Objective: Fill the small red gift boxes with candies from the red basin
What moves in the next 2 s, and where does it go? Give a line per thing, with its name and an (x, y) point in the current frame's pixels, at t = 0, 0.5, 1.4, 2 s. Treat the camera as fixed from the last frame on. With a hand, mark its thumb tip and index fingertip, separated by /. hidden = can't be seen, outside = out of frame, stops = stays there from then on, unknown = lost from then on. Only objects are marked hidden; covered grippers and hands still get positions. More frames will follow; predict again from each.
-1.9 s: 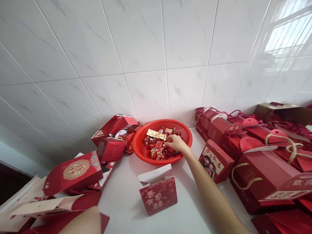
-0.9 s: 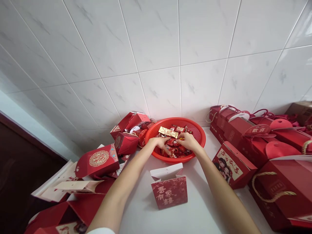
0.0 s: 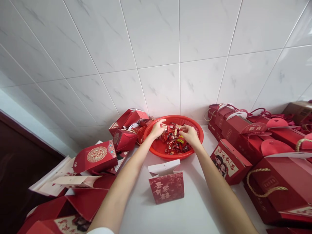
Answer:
left hand: (165, 127)/(167, 121) (178, 129)/(179, 122) (175, 156)/(175, 150) (174, 138)/(177, 132)
right hand: (180, 132)/(178, 131) (181, 127)/(184, 128) (187, 122)/(191, 127) (187, 123)/(191, 127)

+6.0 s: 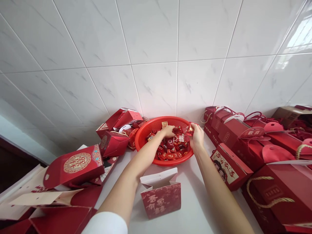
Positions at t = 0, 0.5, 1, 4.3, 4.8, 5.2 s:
handful of red wrapped candies: (188, 133) (189, 131) (190, 131) (189, 132) (193, 131) (190, 161)
red and yellow wrapped candy: hidden hidden hidden hidden (158, 140) (148, 178)
right hand: (190, 123)/(192, 126) (191, 124)/(191, 125) (192, 125)/(191, 125) (190, 124)/(191, 124) (190, 123)/(188, 122) (175, 157)/(176, 158)

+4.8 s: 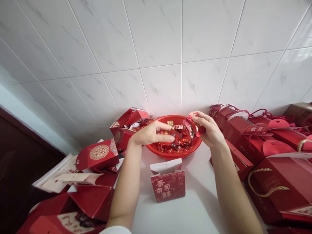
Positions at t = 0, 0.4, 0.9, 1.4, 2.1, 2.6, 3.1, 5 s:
small red floral gift box: (168, 183) (168, 183) (168, 183) (168, 183) (172, 175) (173, 176) (174, 175) outside
handful of red wrapped candies: (194, 125) (190, 147) (187, 147) (186, 148) (174, 146) (173, 149) hidden hidden
red and yellow wrapped candy: (164, 133) (156, 163) (165, 158) hidden hidden hidden hidden hidden
left hand: (176, 140)/(175, 140) (166, 168)/(161, 174) (170, 161)/(175, 156) (161, 162)/(165, 168) (165, 177)/(171, 157) (164, 175)/(168, 157) (167, 168)/(169, 159) (171, 159)/(173, 149)
right hand: (192, 118)/(190, 118) (178, 144)/(179, 146) (178, 143)/(178, 145) (177, 143)/(180, 146) (171, 145)/(169, 145) (166, 154)/(165, 155) (175, 145)/(173, 145) outside

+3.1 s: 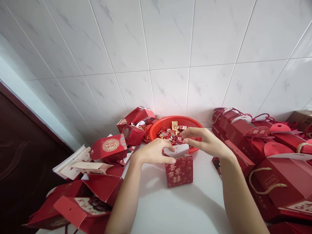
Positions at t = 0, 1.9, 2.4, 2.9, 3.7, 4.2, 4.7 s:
small red floral gift box: (179, 169) outside hidden hidden hidden hidden hidden
red gift box with round gold emblem: (109, 148) (109, 148) (109, 148) (109, 148) (109, 148) (111, 149) (138, 157)
left hand: (174, 161)/(175, 154) (180, 151)/(181, 143) (185, 158)/(187, 151) (215, 173)/(220, 163) (72, 182)/(79, 172) (92, 164)/(108, 140) (152, 145)/(137, 144)
right hand: (183, 140)/(181, 140) outside outside (280, 89)/(278, 91) (173, 146)/(172, 146) (175, 146)/(172, 146) (176, 146)/(173, 147)

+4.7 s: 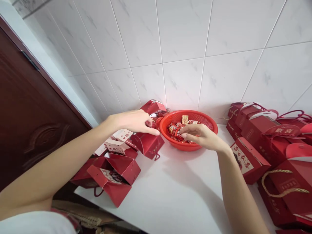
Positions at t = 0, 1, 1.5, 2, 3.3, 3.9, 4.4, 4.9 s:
red gift box with round gold emblem: (148, 143) (176, 168) (176, 169) (177, 171) (189, 166) stops
left hand: (160, 133)/(147, 132) (181, 156)/(172, 150) (166, 151)/(171, 154) (171, 186)/(173, 160) (181, 162)/(167, 153) unknown
right hand: (182, 136)/(179, 136) (181, 160)/(186, 154) (191, 149)/(187, 150) (174, 160)/(181, 154) (208, 166)/(205, 156) (200, 126)/(200, 126) (194, 126)/(194, 127) (190, 126)/(190, 127)

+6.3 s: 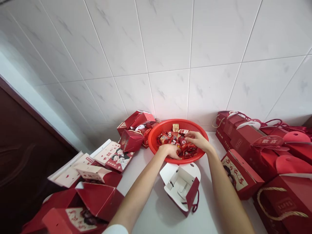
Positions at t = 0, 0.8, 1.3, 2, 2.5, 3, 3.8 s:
left hand: (179, 162)/(180, 156) (183, 163)/(188, 160) (189, 163)/(195, 156) (183, 141)/(185, 141) (172, 132)/(173, 131) (174, 144)/(176, 137) (177, 133)/(178, 130)

